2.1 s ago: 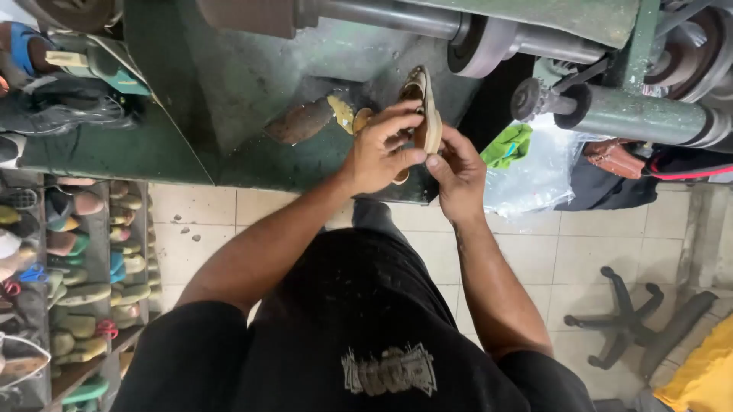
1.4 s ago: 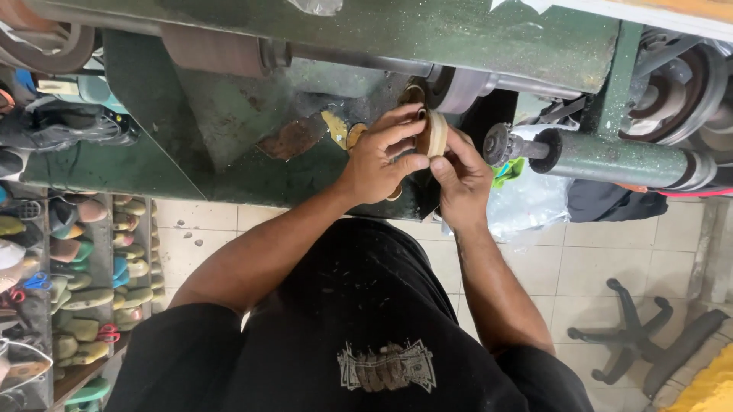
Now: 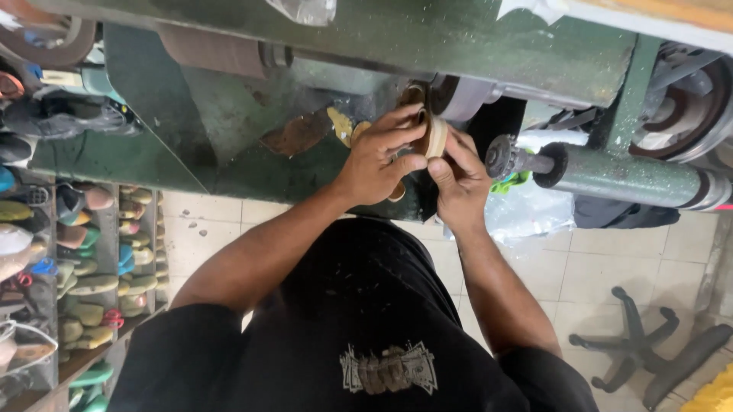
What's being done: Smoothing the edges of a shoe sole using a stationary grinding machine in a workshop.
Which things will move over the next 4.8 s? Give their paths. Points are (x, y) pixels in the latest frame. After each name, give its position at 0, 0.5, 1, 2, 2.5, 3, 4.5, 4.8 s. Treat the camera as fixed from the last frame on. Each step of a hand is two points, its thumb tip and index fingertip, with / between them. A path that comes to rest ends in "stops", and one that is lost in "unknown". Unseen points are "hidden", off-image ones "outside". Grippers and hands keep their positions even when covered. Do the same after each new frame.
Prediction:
tan strappy sandal: (431, 130) (430, 130) (427, 127) (411, 176) (410, 187) (412, 182) (411, 194) (413, 202)
left hand: (429, 156)/(426, 118) (427, 153)/(426, 118) (420, 138)/(422, 111) (426, 139)/(429, 114) (428, 132)/(429, 119) (430, 155)/(431, 126) (433, 138)/(428, 119) (428, 182)/(426, 132)
right hand: (433, 161)/(445, 130) (431, 156)/(443, 127) (428, 144)/(442, 116) (434, 143)/(440, 119) (434, 141)/(440, 115) (429, 160)/(451, 126) (433, 146)/(443, 120) (433, 160)/(446, 129)

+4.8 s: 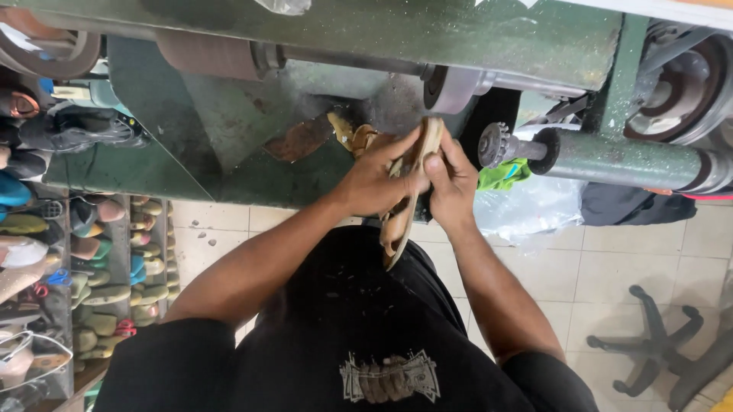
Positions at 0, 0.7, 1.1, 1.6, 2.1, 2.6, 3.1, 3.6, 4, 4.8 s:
tan strappy sandal: (410, 195) (416, 185) (417, 170) (415, 189) (424, 176) (422, 174) (411, 212) (418, 194) (420, 190) (424, 191)
left hand: (424, 173)/(420, 124) (430, 166)/(422, 117) (421, 171)/(420, 124) (422, 172)/(418, 122) (432, 132)/(429, 110) (426, 136)/(427, 118) (421, 234)/(412, 166) (421, 196)/(417, 132) (423, 191)/(420, 133) (431, 185)/(422, 131)
right hand: (430, 152)/(442, 122) (429, 137)/(436, 113) (427, 157)/(446, 123) (442, 146)/(445, 114) (442, 125)/(428, 115) (440, 125)/(419, 131) (434, 181)/(445, 154) (439, 154)/(445, 127) (442, 152)/(447, 124) (440, 149)/(440, 126)

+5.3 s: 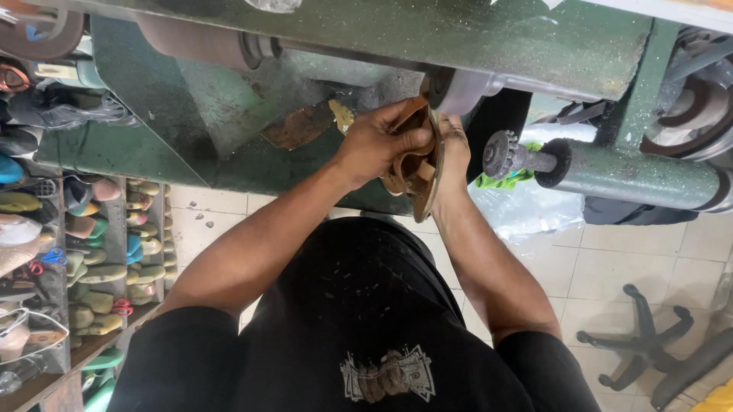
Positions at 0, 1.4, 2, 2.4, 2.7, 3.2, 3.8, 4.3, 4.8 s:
tan strappy sandal: (420, 158) (421, 153) (413, 144) (417, 148) (422, 168) (420, 178) (423, 171) (421, 198) (419, 210)
left hand: (438, 133)/(427, 99) (431, 129)/(422, 94) (428, 115)/(417, 80) (432, 125)/(421, 90) (433, 150)/(422, 110) (432, 161)/(419, 122) (438, 154)/(423, 120) (430, 198)/(421, 144) (420, 225)/(417, 154)
right hand: (442, 117)/(433, 117) (445, 127)/(439, 118) (435, 108)/(431, 103) (443, 126)/(437, 122) (442, 133)/(433, 125) (440, 136)/(437, 119) (451, 130)/(437, 119) (447, 156)/(448, 128) (442, 175)/(443, 141)

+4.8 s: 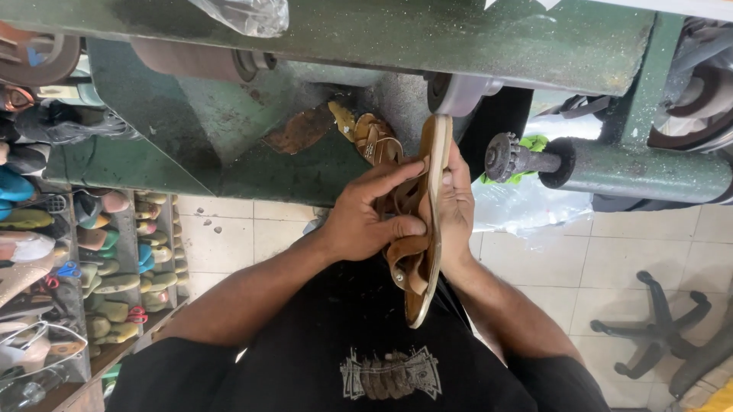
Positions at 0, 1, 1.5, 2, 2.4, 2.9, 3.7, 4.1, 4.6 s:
tan strappy sandal: (424, 214) (417, 150) (413, 143) (413, 146) (424, 175) (423, 184) (414, 144) (406, 143) (407, 141)
left hand: (425, 230)/(418, 159) (431, 133)/(420, 95) (427, 122)/(416, 81) (427, 125)/(415, 85) (434, 161)/(424, 117) (431, 174)/(418, 128) (431, 125)/(418, 87) (413, 115)/(398, 89) (401, 139)/(408, 125)
right hand: (445, 177)/(445, 142) (434, 117)/(426, 111) (430, 104)/(427, 97) (424, 112)/(426, 103) (442, 130)/(432, 113) (441, 141)/(433, 123) (439, 110)/(428, 105) (431, 103)/(420, 99) (412, 173)/(417, 140)

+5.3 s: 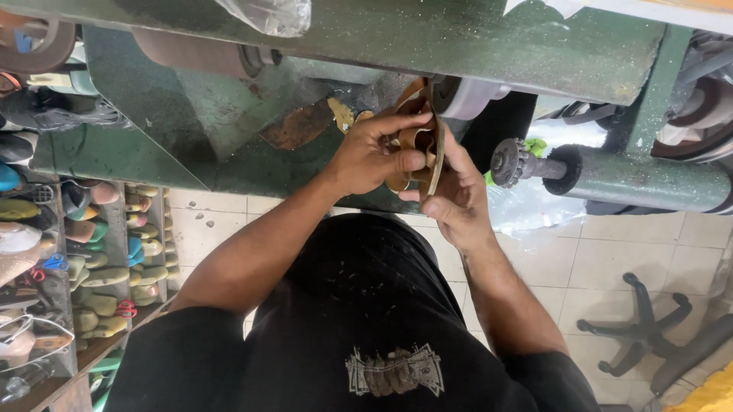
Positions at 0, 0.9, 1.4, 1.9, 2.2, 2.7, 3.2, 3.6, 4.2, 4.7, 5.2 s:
tan strappy sandal: (424, 137) (425, 131) (424, 130) (421, 133) (421, 135) (422, 124) (419, 121) (416, 120) (418, 124) (424, 129) (398, 157)
left hand: (422, 166)/(427, 119) (425, 151)/(425, 114) (436, 151)/(429, 112) (422, 158)/(420, 117) (426, 160)/(423, 120) (430, 133)/(422, 105) (428, 124)/(417, 100) (428, 114)/(416, 98) (429, 114)/(415, 102) (432, 147)/(421, 112) (408, 207)/(399, 158)
right hand: (425, 206)/(443, 125) (431, 177)/(439, 117) (435, 179)/(436, 119) (429, 185)/(431, 118) (420, 199)/(431, 121) (428, 166)/(431, 110) (440, 155)/(420, 122) (439, 138)/(416, 113) (448, 134)/(408, 128) (451, 172)/(428, 131) (417, 223)/(413, 160)

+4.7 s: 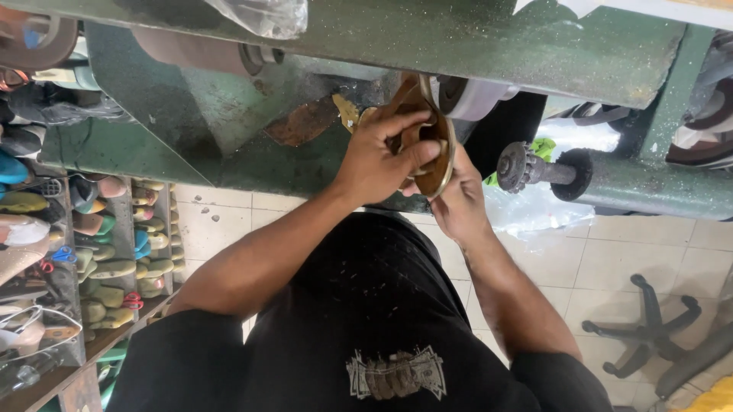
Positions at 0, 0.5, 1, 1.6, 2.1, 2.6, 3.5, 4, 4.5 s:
tan strappy sandal: (429, 133) (402, 160) (416, 164) (426, 144) (412, 138) (396, 182) (416, 202) (417, 194) (419, 215)
left hand: (437, 151)/(426, 115) (411, 212)/(403, 162) (409, 209)/(407, 150) (430, 171)/(427, 122) (413, 128)/(410, 126) (389, 133)/(365, 133) (435, 142)/(423, 105) (436, 132)/(423, 98) (426, 165)/(435, 158)
right hand: (456, 177)/(433, 134) (420, 228)/(417, 163) (432, 209)/(429, 154) (441, 177)/(445, 127) (428, 144)/(415, 135) (394, 183)/(405, 147) (417, 207)/(424, 162) (414, 198)/(415, 161) (431, 216)/(419, 188)

